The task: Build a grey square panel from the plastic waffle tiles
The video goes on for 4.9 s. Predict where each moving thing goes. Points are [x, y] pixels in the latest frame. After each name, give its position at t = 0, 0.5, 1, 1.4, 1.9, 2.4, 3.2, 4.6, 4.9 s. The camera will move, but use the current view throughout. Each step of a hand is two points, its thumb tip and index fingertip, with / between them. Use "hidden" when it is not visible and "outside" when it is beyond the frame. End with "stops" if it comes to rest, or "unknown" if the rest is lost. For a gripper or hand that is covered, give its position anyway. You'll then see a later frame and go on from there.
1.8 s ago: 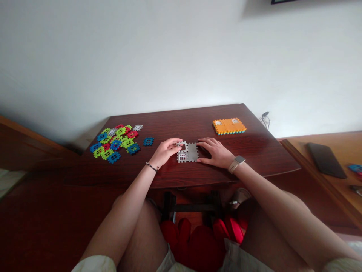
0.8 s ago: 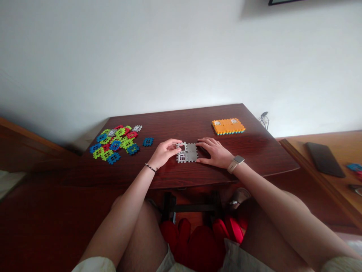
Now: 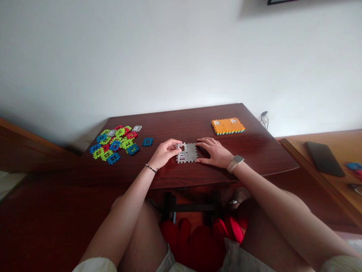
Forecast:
left hand: [183, 150]/[182, 145] [182, 151]/[182, 145] [181, 150]/[183, 144] [186, 164]/[186, 140] stops

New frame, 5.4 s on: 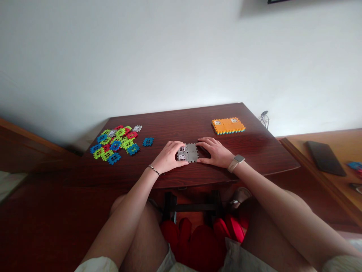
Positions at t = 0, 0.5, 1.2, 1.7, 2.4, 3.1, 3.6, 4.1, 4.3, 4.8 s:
left hand: [187, 162]/[187, 147] [187, 162]/[188, 149] [187, 163]/[188, 150] [187, 162]/[188, 150] [187, 162]/[189, 150] [180, 163]/[181, 146] [175, 160]/[177, 150] [175, 158]/[179, 150] [176, 158]/[181, 150] [178, 158]/[184, 150]

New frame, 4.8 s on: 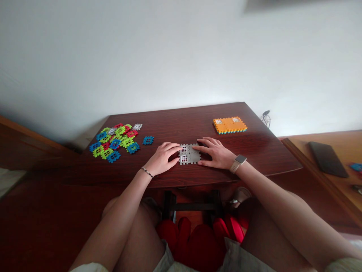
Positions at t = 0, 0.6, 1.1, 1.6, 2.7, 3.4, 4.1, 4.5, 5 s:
left hand: [178, 158]/[184, 149] [185, 164]/[188, 149] [187, 162]/[189, 150] [186, 164]/[187, 148] [185, 166]/[186, 146] [187, 164]/[188, 146] stops
right hand: [198, 163]/[192, 147] [198, 163]/[190, 149] [197, 162]/[189, 149] [197, 163]/[189, 148] [197, 164]/[191, 148] [193, 166]/[186, 153] [191, 165]/[183, 154] [188, 164]/[180, 155] [191, 164]/[183, 154]

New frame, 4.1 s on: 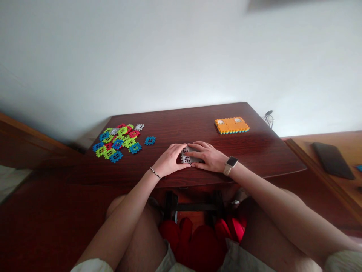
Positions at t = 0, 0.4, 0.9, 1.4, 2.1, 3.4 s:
right hand: [192, 165]/[185, 155] [190, 164]/[182, 155] [193, 164]/[185, 155] [198, 167]/[192, 154] [195, 169]/[190, 154] [201, 160]/[197, 141]

